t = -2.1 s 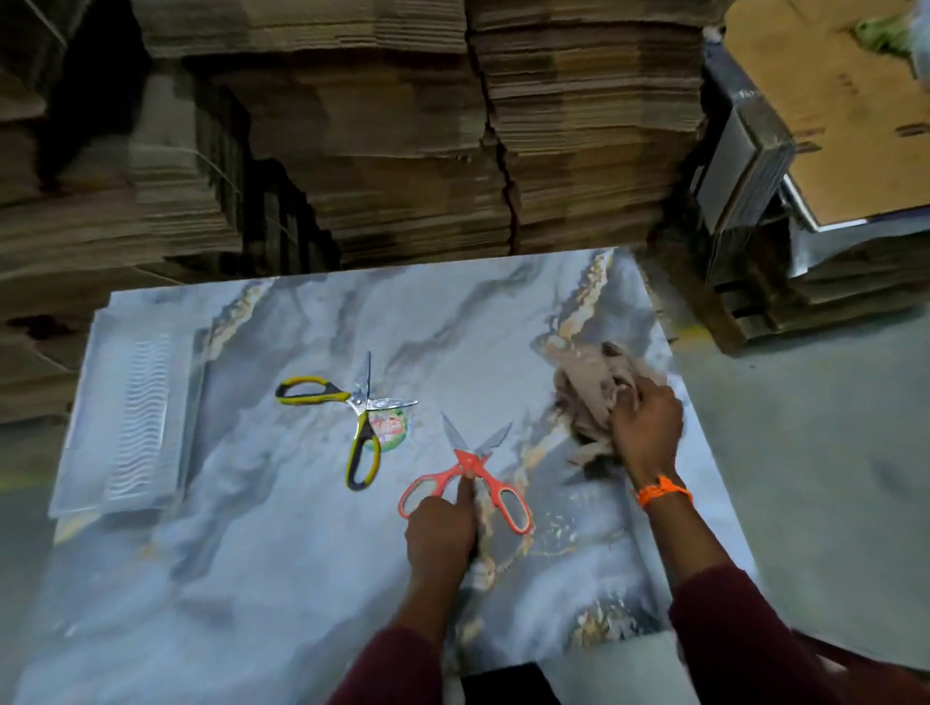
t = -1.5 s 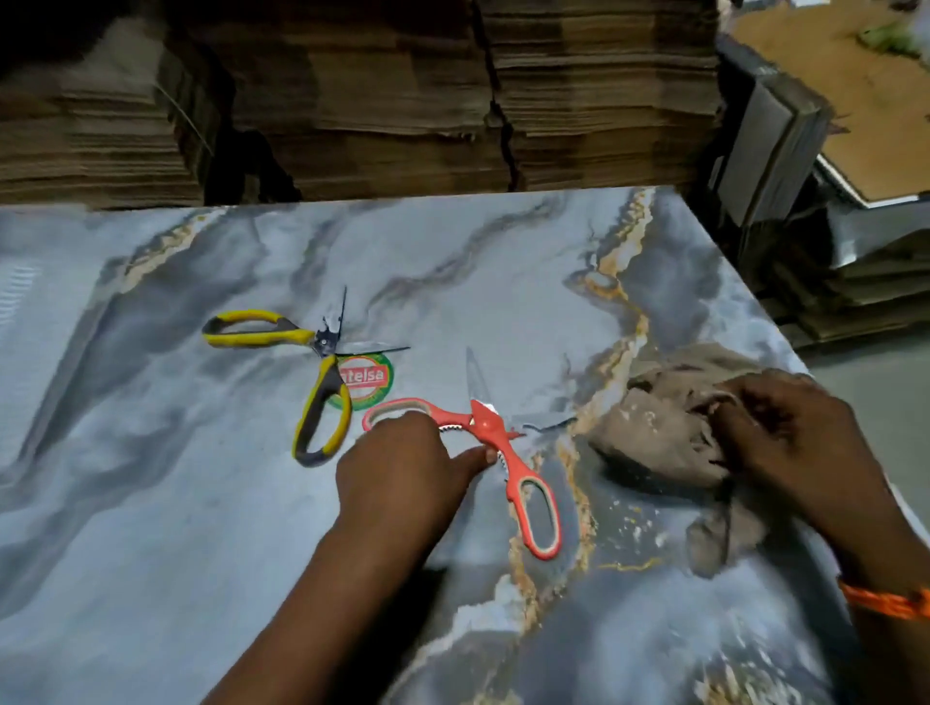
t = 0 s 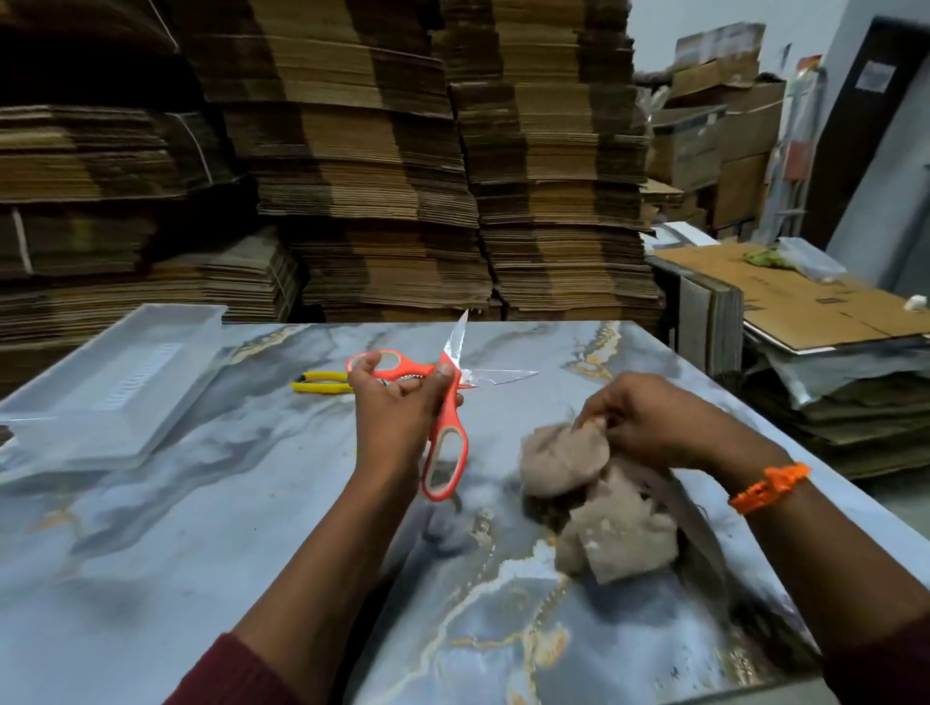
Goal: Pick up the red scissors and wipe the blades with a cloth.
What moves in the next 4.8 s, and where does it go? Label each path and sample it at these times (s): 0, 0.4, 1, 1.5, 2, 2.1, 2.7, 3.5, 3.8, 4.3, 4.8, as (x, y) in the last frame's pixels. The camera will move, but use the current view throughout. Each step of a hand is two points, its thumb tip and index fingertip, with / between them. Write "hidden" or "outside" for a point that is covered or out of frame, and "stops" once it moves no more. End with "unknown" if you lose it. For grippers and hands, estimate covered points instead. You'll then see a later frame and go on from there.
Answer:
red-handled scissors: (443, 381) (432, 386) (421, 380) (411, 370) (382, 369) (377, 364) (400, 360) (417, 367) (418, 368) (395, 362) (394, 348)
beige cloth: (603, 501) (580, 436) (566, 443) (486, 379) (556, 473) (556, 474) (532, 435) (459, 430) (463, 424) (525, 417) (461, 385)
left hand: (446, 366)/(397, 352) (446, 385)/(413, 391) (438, 384)/(441, 379) (422, 366)/(427, 371) (388, 368)/(399, 377) (385, 363)/(396, 371) (404, 359)/(408, 363) (429, 373)/(426, 364) (426, 376)/(427, 366) (403, 366)/(412, 365) (399, 345)/(409, 375)
right hand: (610, 435)/(584, 442) (570, 346)/(556, 351) (472, 419)/(451, 358) (469, 430)/(444, 359) (550, 412)/(523, 417) (516, 398)/(522, 448) (520, 389)/(528, 368) (444, 370)/(445, 360) (454, 354)/(459, 357) (537, 322)/(544, 321) (428, 371)/(436, 351)

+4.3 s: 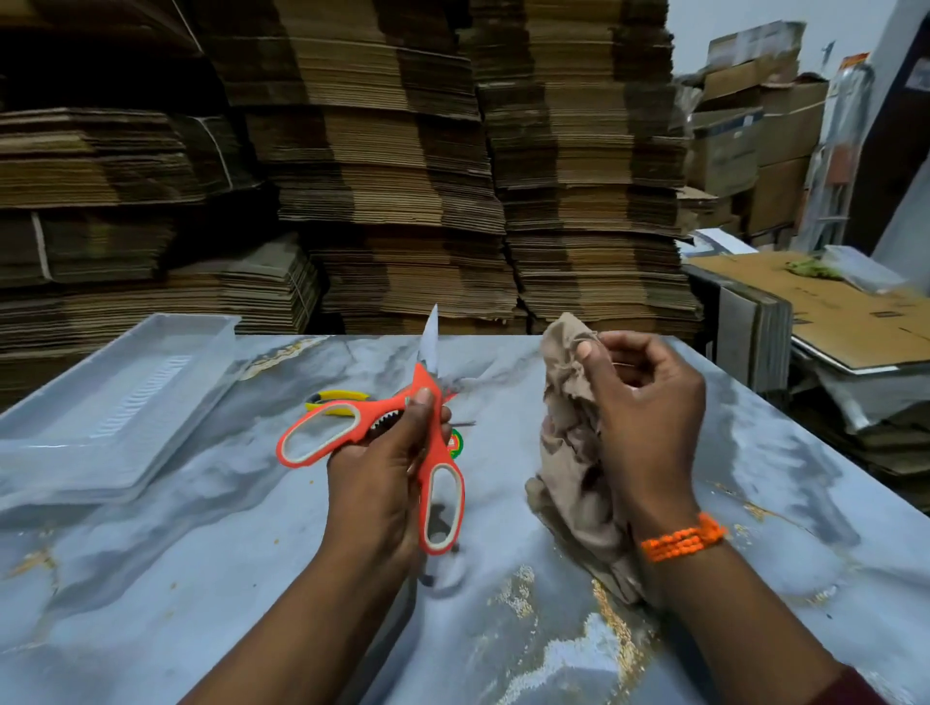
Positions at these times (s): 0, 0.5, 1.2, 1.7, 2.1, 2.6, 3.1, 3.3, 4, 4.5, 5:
red-handled scissors: (421, 391) (423, 377) (424, 388) (407, 384) (421, 391) (416, 393) (406, 395) (428, 402) (432, 414) (440, 416) (423, 409)
beige cloth: (573, 458) (499, 421) (520, 461) (600, 494) (600, 486) (532, 502) (540, 512) (535, 533) (470, 472) (463, 465) (492, 454)
left hand: (431, 396)/(441, 394) (427, 372)/(438, 407) (423, 366)/(409, 402) (407, 371)/(405, 403) (428, 385)/(430, 414) (423, 387)/(427, 415) (412, 390)/(417, 418) (430, 401)/(431, 428) (436, 410)/(436, 435) (444, 420)/(444, 449) (429, 406)/(432, 428)
right hand: (589, 345)/(597, 344) (460, 402)/(471, 379) (522, 390)/(523, 395) (443, 403)/(439, 406) (446, 426)/(437, 422) (467, 405)/(457, 398) (499, 455)/(483, 444) (457, 429)/(449, 423) (468, 457)/(459, 446) (466, 446)/(454, 433) (490, 447)/(484, 427)

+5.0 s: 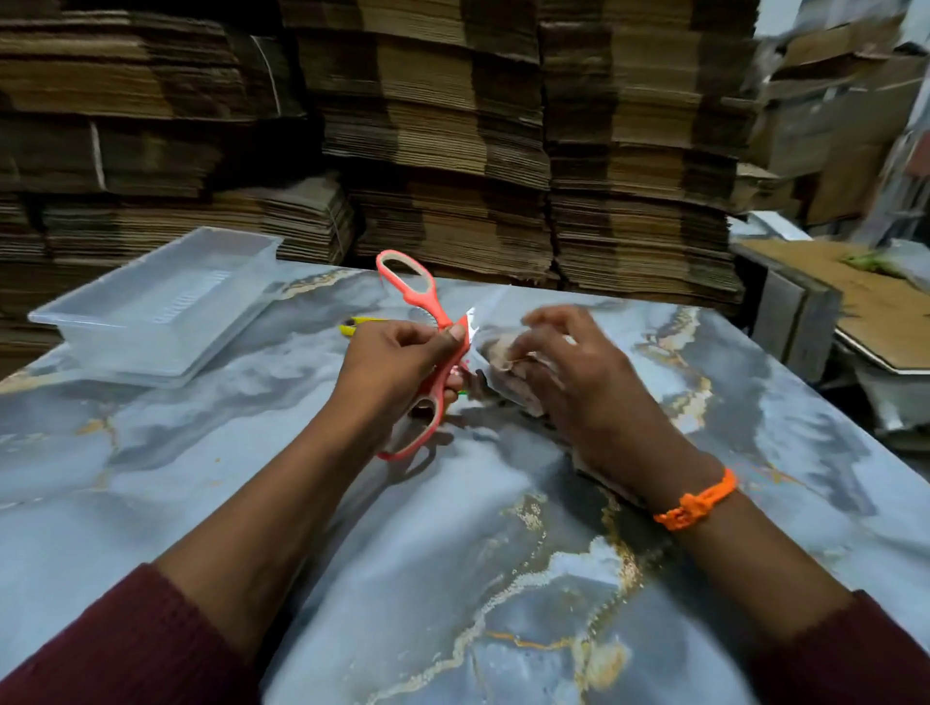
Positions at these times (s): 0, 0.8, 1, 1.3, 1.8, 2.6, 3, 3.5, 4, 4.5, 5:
red-handled scissors: (456, 333) (474, 339) (477, 328) (469, 334) (470, 343) (457, 326) (412, 301) (475, 335) (479, 332) (448, 318) (460, 327)
beige cloth: (520, 381) (647, 438) (651, 444) (643, 424) (505, 405) (544, 422) (548, 430) (524, 432) (527, 406) (581, 414) (550, 442)
left hand: (463, 329)/(463, 353) (482, 337)/(485, 361) (485, 328)/(488, 347) (474, 338)/(475, 356) (478, 340)/(477, 360) (465, 326)/(462, 347) (417, 305)/(421, 324) (482, 337)/(477, 360) (488, 334)/(489, 354) (454, 318)/(453, 341) (470, 329)/(469, 351)
right hand: (519, 373)/(515, 355) (494, 372)/(492, 364) (507, 343)/(501, 344) (493, 380)/(486, 369) (494, 385)/(487, 377) (535, 357)/(528, 345) (525, 405)/(522, 408) (496, 368)/(488, 355) (532, 343)/(529, 336) (571, 352)/(567, 342) (521, 378)/(515, 364)

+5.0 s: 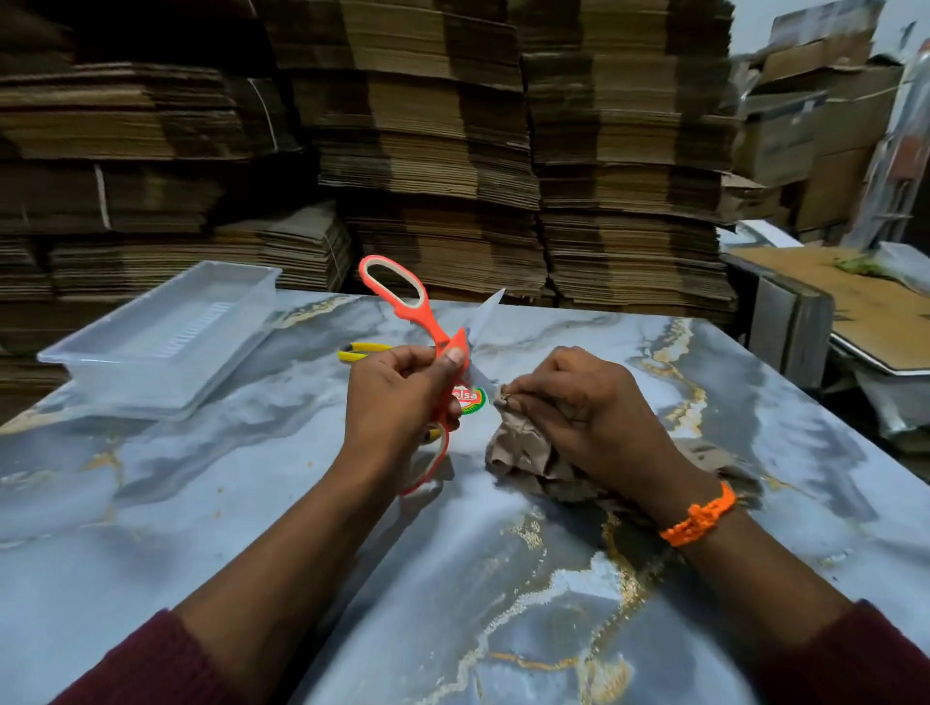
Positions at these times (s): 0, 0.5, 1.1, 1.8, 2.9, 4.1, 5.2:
red-handled scissors: (453, 349) (474, 354) (473, 347) (460, 341) (499, 371) (490, 370) (496, 380)
beige cloth: (545, 458) (538, 445) (660, 452) (540, 425) (555, 409) (555, 388) (546, 408)
left hand: (463, 351)/(463, 372) (474, 356)/(478, 370) (476, 349)/(479, 360) (464, 340)/(464, 358) (505, 372)/(498, 399) (502, 366)/(498, 394) (505, 380)/(500, 401)
right hand: (514, 396)/(508, 383) (498, 372)/(504, 367) (501, 357)/(503, 354) (512, 369)/(513, 346) (531, 345)/(537, 345) (543, 364)/(546, 343) (538, 345)/(529, 334)

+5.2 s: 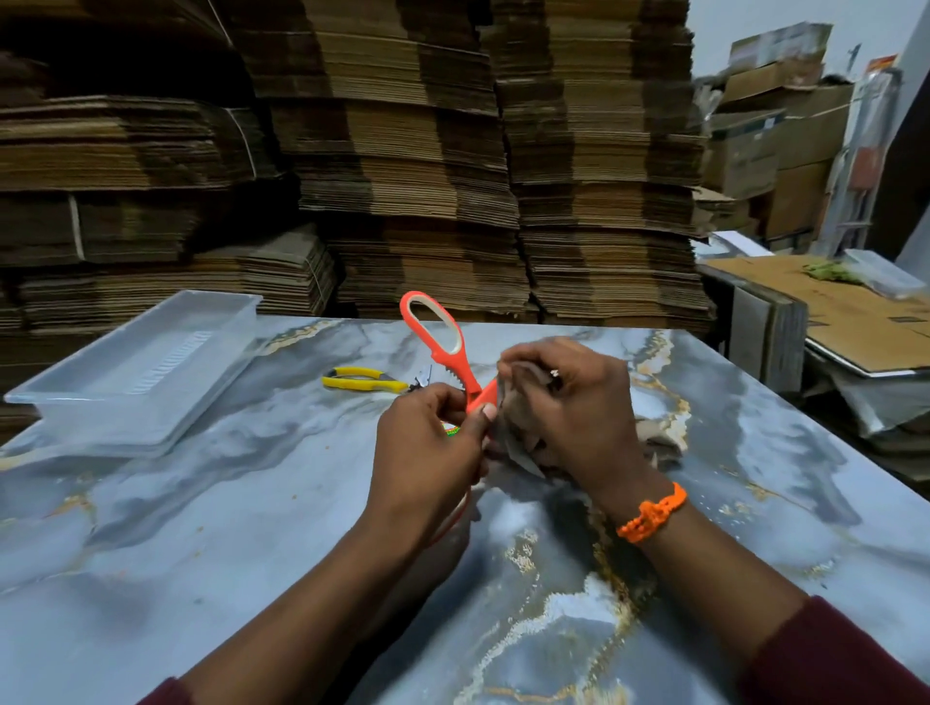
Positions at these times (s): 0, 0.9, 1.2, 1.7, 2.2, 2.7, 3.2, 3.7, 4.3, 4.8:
beige cloth: (532, 429) (541, 416) (527, 439) (524, 449) (557, 398) (541, 420) (601, 407) (535, 429) (536, 416) (524, 437)
right hand: (521, 366)/(512, 355) (541, 365)/(531, 356) (516, 391)/(508, 380) (514, 396)/(504, 387) (573, 358)/(569, 336) (537, 376)/(528, 363) (621, 346)/(626, 339) (531, 382)/(522, 367) (531, 388)/(524, 370) (534, 393)/(518, 376)

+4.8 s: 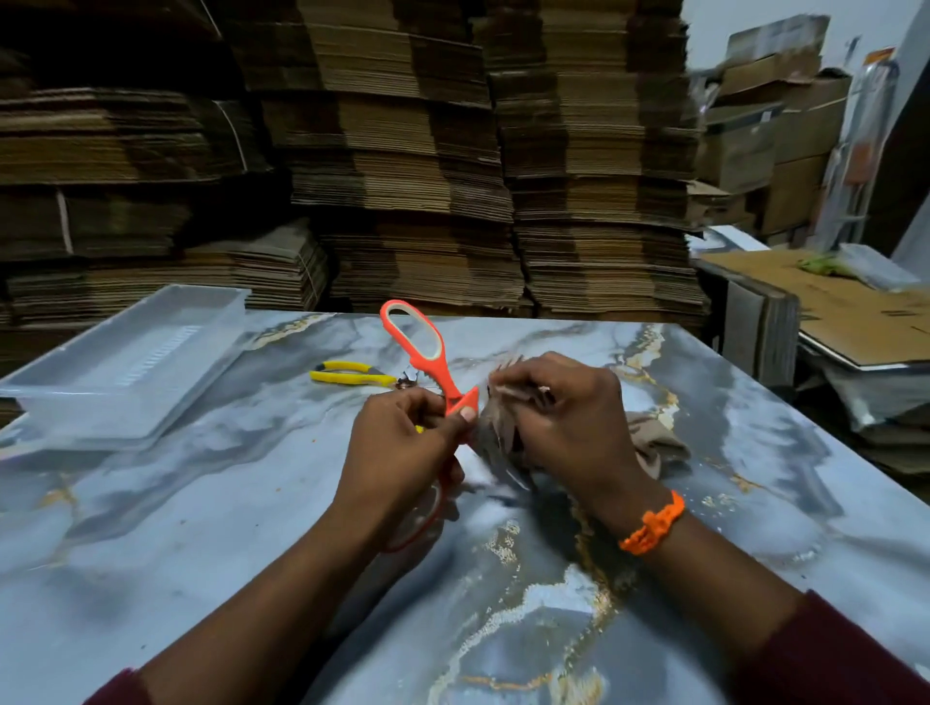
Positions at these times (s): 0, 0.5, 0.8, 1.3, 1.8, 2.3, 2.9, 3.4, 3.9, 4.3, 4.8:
red-handled scissors: (462, 406) (469, 393) (442, 377) (420, 338) (387, 329) (436, 359) (435, 362) (426, 355) (441, 365) stops
beige cloth: (509, 429) (564, 409) (566, 407) (560, 407) (543, 407) (604, 443) (602, 439) (551, 397) (491, 399) (503, 389) (604, 431)
left hand: (471, 399)/(464, 429) (478, 394)/(466, 400) (448, 378)/(426, 382) (426, 387)/(430, 312) (386, 316)/(412, 345) (441, 357)/(457, 364) (437, 356)/(456, 364) (429, 351)/(444, 361) (442, 363)/(457, 369) (438, 368)/(450, 368) (442, 373)/(454, 375)
right hand: (519, 385)/(502, 368) (579, 354)/(574, 343) (574, 352)/(574, 347) (564, 351)/(564, 346) (550, 353)/(553, 336) (468, 373)/(465, 353) (471, 379)/(459, 358) (578, 344)/(570, 331) (471, 375)/(468, 343) (483, 356)/(479, 341) (483, 360)/(474, 346)

